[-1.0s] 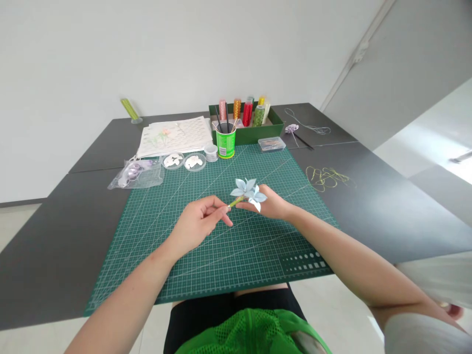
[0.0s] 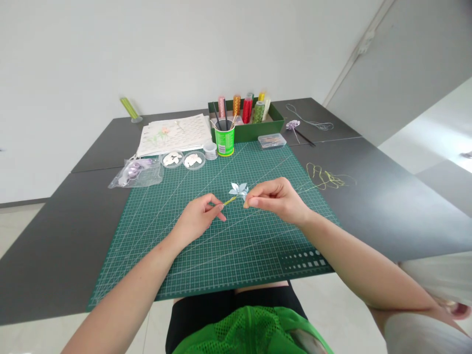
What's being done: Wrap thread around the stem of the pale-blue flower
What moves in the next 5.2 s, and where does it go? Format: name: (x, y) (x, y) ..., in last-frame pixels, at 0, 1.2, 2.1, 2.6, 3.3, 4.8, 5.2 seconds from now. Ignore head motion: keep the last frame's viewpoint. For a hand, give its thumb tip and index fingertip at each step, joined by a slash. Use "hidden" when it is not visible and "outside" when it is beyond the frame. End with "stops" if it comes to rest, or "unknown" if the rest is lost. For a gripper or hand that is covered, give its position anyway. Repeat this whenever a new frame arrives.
pale-blue flower with green stem: (237, 193) (266, 233) (216, 165) (227, 174) (228, 176) (238, 185) (215, 166)
left hand: (224, 206)/(221, 211) (244, 234)/(238, 240) (207, 187)/(209, 186) (218, 193)/(220, 194) (219, 194)/(219, 195) (224, 201)/(223, 196) (207, 185)/(205, 185)
right hand: (245, 203)/(245, 209) (239, 184)/(231, 186) (247, 178)/(240, 183) (233, 196)/(219, 183) (235, 208)/(227, 209) (236, 195)/(237, 201) (240, 200)/(235, 203)

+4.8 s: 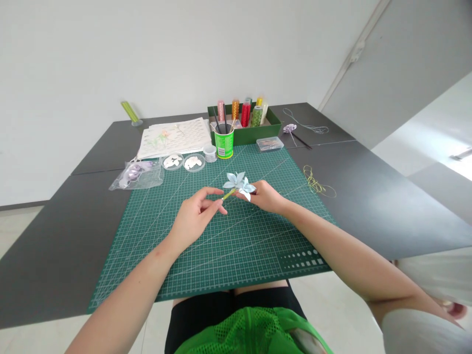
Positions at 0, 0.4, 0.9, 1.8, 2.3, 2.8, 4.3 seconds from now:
pale-blue flower with green stem: (237, 186) (216, 168) (216, 171) (258, 218) (261, 224) (237, 184) (234, 184)
left hand: (224, 201)/(224, 197) (208, 186)/(206, 186) (208, 187)/(206, 190) (237, 224)/(237, 232) (239, 227)/(239, 236) (224, 200)/(226, 194) (226, 200)/(228, 200)
right hand: (236, 196)/(237, 202) (239, 201)/(235, 204) (242, 208)/(238, 212) (241, 202)/(231, 200) (238, 198)/(231, 198) (238, 202)/(234, 204) (237, 213)/(226, 214)

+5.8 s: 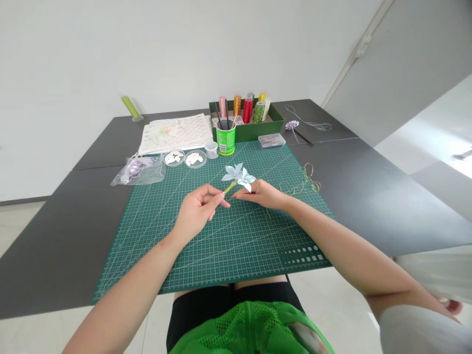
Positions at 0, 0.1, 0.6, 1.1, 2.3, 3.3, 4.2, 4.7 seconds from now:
pale-blue flower with green stem: (237, 178) (230, 173) (219, 166) (246, 196) (241, 180) (228, 169) (241, 185) (261, 220)
left hand: (225, 194)/(223, 200) (221, 189)/(219, 196) (210, 183)/(209, 186) (230, 206)/(231, 213) (225, 196)/(227, 191) (221, 188)/(223, 186) (228, 199)/(227, 203) (239, 222)/(240, 228)
right hand: (236, 198)/(232, 200) (236, 199)/(230, 201) (241, 207)/(236, 207) (244, 204)/(234, 203) (240, 196)/(238, 200) (230, 194)/(220, 184) (243, 203)/(239, 203) (242, 200)/(244, 204)

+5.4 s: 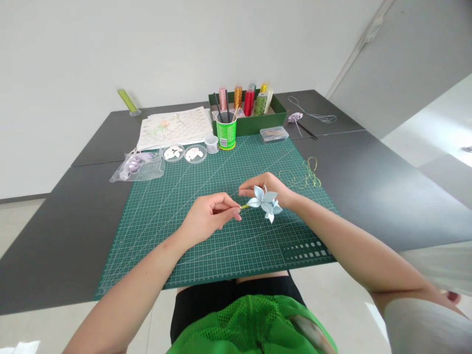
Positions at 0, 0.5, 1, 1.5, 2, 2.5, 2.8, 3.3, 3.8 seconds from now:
pale-blue flower with green stem: (263, 204) (226, 165) (236, 176) (253, 204) (267, 215) (263, 203) (250, 185) (234, 170) (232, 168)
yellow-green thread: (310, 175) (310, 175) (311, 174) (314, 173) (314, 173) (312, 174) (311, 175) (296, 182) (310, 175)
left hand: (240, 209)/(238, 213) (220, 182)/(218, 188) (223, 190)/(221, 194) (235, 208)/(237, 214) (240, 219)/(243, 225) (237, 210)/(239, 212) (229, 198)/(233, 194) (221, 189)/(225, 186) (222, 187)/(225, 185)
right hand: (238, 194)/(243, 199) (237, 195)/(238, 202) (239, 205)/(235, 206) (246, 200)/(240, 200) (244, 192)/(237, 191) (242, 195)/(238, 196) (240, 198)/(245, 200) (271, 155)/(267, 156) (234, 196)/(221, 194)

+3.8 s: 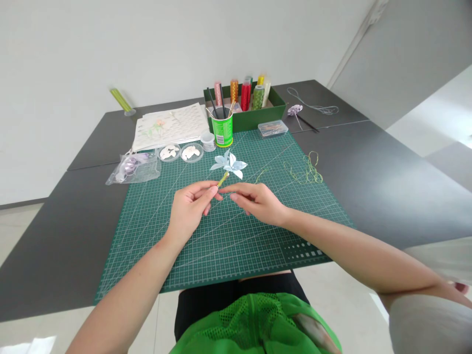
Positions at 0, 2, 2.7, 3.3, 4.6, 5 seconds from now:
pale-blue flower with green stem: (228, 167) (244, 179) (211, 154) (221, 164) (266, 217) (250, 187)
left hand: (218, 187)/(221, 185) (227, 197)/(226, 192) (204, 179)/(205, 175) (208, 184)/(211, 180) (237, 219)/(241, 219) (228, 201)/(230, 189)

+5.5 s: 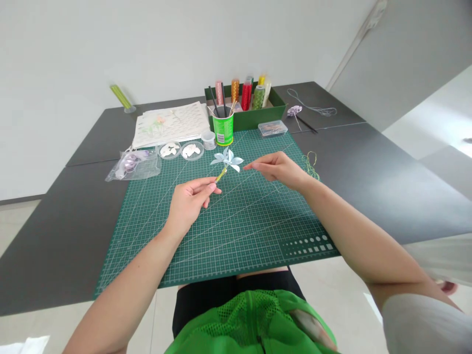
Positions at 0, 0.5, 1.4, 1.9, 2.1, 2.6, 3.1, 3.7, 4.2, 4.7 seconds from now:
pale-blue flower with green stem: (226, 162) (226, 161) (230, 162) (240, 176) (241, 181) (265, 214) (270, 215) (262, 203) (246, 180) (177, 132)
left hand: (218, 185)/(219, 179) (219, 184)/(220, 178) (223, 185)/(224, 181) (227, 194)/(229, 195) (227, 196)/(229, 198) (238, 213)/(244, 214) (241, 215)/(245, 215) (235, 208)/(244, 204) (224, 192)/(229, 188) (184, 165)/(183, 157)
right hand: (250, 167)/(243, 171) (262, 156)/(255, 149) (233, 192)/(226, 193) (242, 191)/(239, 194) (245, 189)/(248, 203) (244, 180)/(235, 179) (240, 177)/(233, 177) (260, 153)/(264, 164) (278, 147)/(276, 150) (321, 137)/(318, 135)

